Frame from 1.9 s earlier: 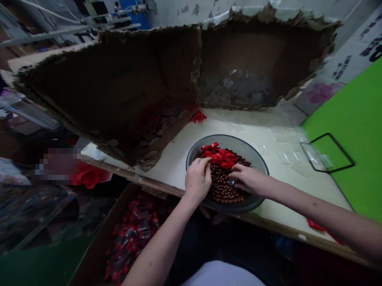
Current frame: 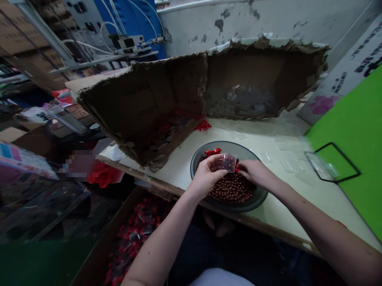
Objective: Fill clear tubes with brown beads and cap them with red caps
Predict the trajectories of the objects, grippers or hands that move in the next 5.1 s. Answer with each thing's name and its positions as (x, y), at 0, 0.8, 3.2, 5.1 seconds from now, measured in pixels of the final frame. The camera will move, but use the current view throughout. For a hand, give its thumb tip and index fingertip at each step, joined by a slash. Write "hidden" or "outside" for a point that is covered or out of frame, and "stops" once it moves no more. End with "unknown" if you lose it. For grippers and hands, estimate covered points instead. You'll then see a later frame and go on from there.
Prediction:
clear plastic tube: (227, 163) (218, 165) (213, 165) hidden
red cap: (238, 168) (227, 163) (218, 161) hidden
left hand: (231, 172)/(230, 157) (222, 172)/(223, 161) (222, 168)/(224, 165) unknown
right hand: (239, 171)/(237, 171) (234, 163)/(232, 161) (223, 168)/(215, 160) (264, 152)/(268, 145)

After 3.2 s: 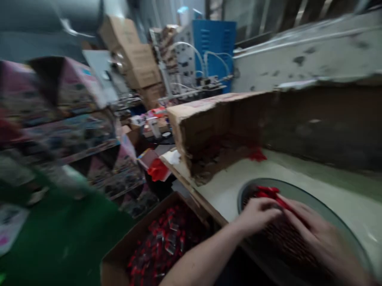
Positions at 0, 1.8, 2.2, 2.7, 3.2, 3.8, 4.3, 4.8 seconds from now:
clear plastic tube: hidden hidden (329, 229) (305, 223) (284, 219) (300, 214) (317, 213) (323, 221)
right hand: (289, 215)/(278, 202) (366, 223)/(376, 215) (327, 232)/(317, 219) (288, 231)/(281, 232) (284, 223)/(282, 217) (328, 222)/(315, 203) (332, 232)/(310, 214) (326, 240)/(309, 229)

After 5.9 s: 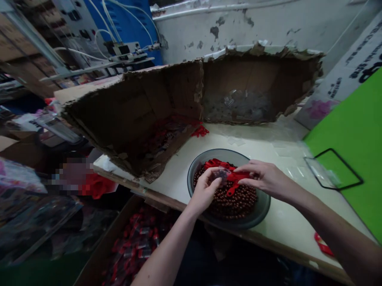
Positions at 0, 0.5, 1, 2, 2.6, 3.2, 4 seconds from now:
clear plastic tube: (220, 176) (226, 180) (226, 182) (230, 183) (230, 183) (231, 184) (223, 177)
red cap: (233, 176) (234, 173) (234, 179) (239, 180) (239, 181) (240, 182) (231, 174)
left hand: (223, 178)/(225, 171) (229, 180)/(232, 177) (228, 182)/(232, 183) (234, 184)/(236, 186) (235, 184)/(236, 187) (236, 185)/(238, 187) (225, 169)/(226, 172)
right hand: (239, 180)/(234, 173) (236, 177)/(232, 173) (233, 184)/(229, 179) (238, 185)/(236, 182) (239, 185)/(236, 183) (240, 187)/(237, 184) (247, 174)/(243, 167)

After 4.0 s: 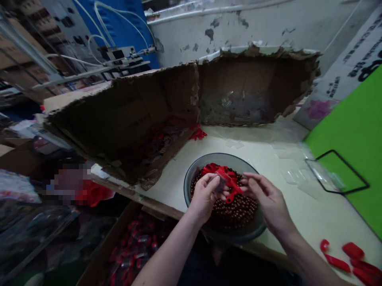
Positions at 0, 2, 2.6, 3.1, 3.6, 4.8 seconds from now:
clear plastic tube: (219, 185) (197, 204) (177, 205) hidden hidden hidden
red cap: (227, 182) (207, 197) (186, 200) (116, 251) hidden hidden
clear plastic tube: hidden hidden hidden hidden (276, 158) (270, 188)
left hand: (221, 177)/(222, 180) (184, 187)/(205, 199) (183, 202)/(182, 199) (124, 241)/(117, 256) (177, 175)/(175, 167) (268, 222)/(275, 218)
right hand: (244, 182)/(240, 174) (231, 184)/(219, 183) (255, 184)/(246, 175) (250, 170)/(253, 166) (277, 168)/(277, 162) (275, 192)/(271, 187)

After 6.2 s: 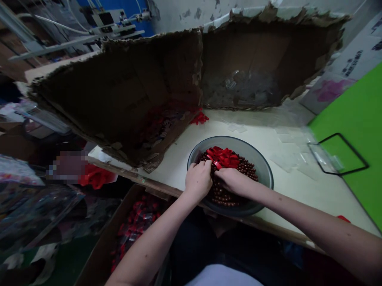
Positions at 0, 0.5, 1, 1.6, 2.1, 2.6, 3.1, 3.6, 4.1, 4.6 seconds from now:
clear plastic tube: (237, 176) (229, 178) (230, 170) (222, 165) (209, 162) (224, 165) (236, 168) (236, 172) (235, 173) (238, 181)
red cap: hidden hidden hidden hidden (225, 154) (245, 152) (254, 163) (243, 165) (246, 171) (248, 181)
red cap: hidden hidden hidden hidden hidden (268, 146) (281, 152) (257, 147) (247, 151) (250, 160)
left hand: (207, 173)/(212, 165) (207, 171)/(217, 161) (232, 180)/(231, 168) (225, 175)/(222, 161) (212, 163)/(206, 158) (229, 165)/(228, 158) (243, 170)/(243, 165) (243, 174)/(242, 170) (239, 172)/(243, 170) (236, 164)/(239, 183)
right hand: (224, 180)/(218, 181) (228, 182)/(228, 176) (236, 176)/(231, 166) (238, 160)/(236, 161) (225, 156)/(226, 152) (257, 148)/(263, 143) (263, 158)/(262, 139) (246, 158)/(241, 133) (244, 168)/(232, 139) (245, 179)/(237, 152)

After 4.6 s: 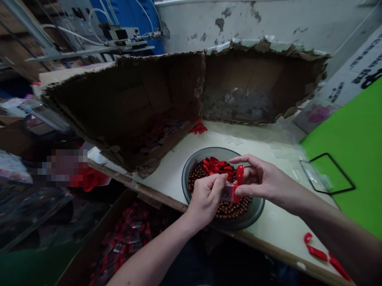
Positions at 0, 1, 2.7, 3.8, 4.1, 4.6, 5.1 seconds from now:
clear plastic tube: hidden hidden (275, 172) (226, 185) (211, 188) (240, 171) (256, 170)
clear plastic tube: hidden hidden hidden (192, 165) (192, 165) (250, 212) hidden
left hand: (227, 176)/(229, 195) (231, 170)/(225, 189) (134, 202)/(129, 201) (189, 164)/(190, 161) (191, 164)/(193, 162) (247, 217)/(250, 204) unknown
right hand: (234, 191)/(229, 164) (241, 159)/(235, 170) (276, 172)/(272, 169) (215, 193)/(212, 195) (211, 192)/(210, 188) (242, 176)/(237, 168) (264, 176)/(252, 163)

